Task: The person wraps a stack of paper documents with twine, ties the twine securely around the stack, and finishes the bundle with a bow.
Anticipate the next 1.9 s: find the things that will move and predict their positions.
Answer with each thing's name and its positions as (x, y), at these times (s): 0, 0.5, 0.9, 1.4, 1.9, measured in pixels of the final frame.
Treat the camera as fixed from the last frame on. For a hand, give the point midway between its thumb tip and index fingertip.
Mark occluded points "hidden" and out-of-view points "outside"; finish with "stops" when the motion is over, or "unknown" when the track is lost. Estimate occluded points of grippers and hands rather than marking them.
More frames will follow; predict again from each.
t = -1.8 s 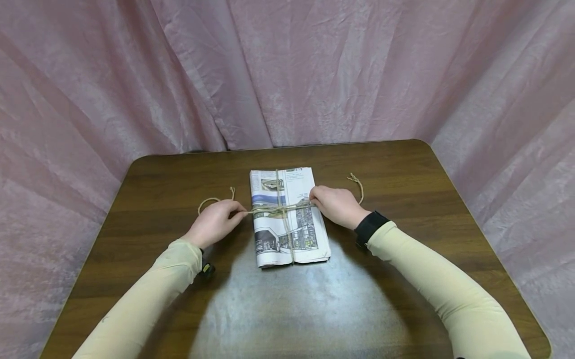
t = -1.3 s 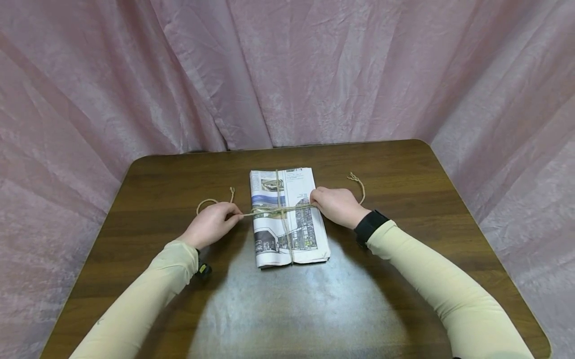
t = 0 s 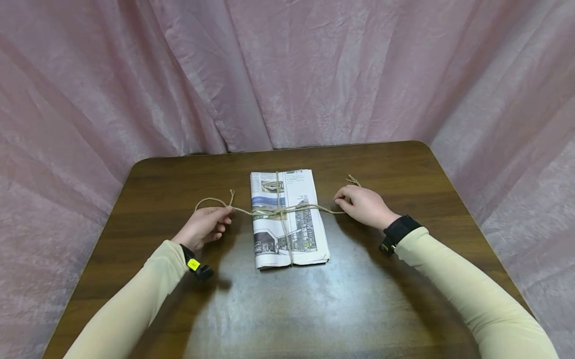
left hand: (231, 211) (243, 194) (245, 185) (254, 178) (257, 181)
right hand: (333, 201) (331, 202) (332, 203) (331, 201) (311, 185)

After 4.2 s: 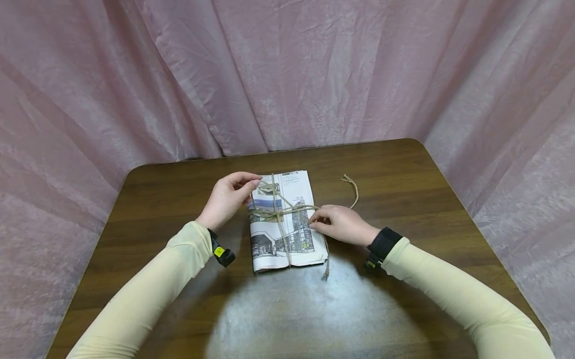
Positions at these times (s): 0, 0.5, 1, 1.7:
right hand: (308, 223) (356, 202) (357, 201) (350, 195)

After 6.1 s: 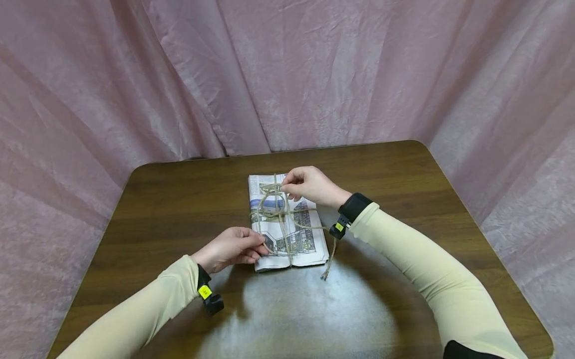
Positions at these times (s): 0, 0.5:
left hand: (263, 243) (248, 210)

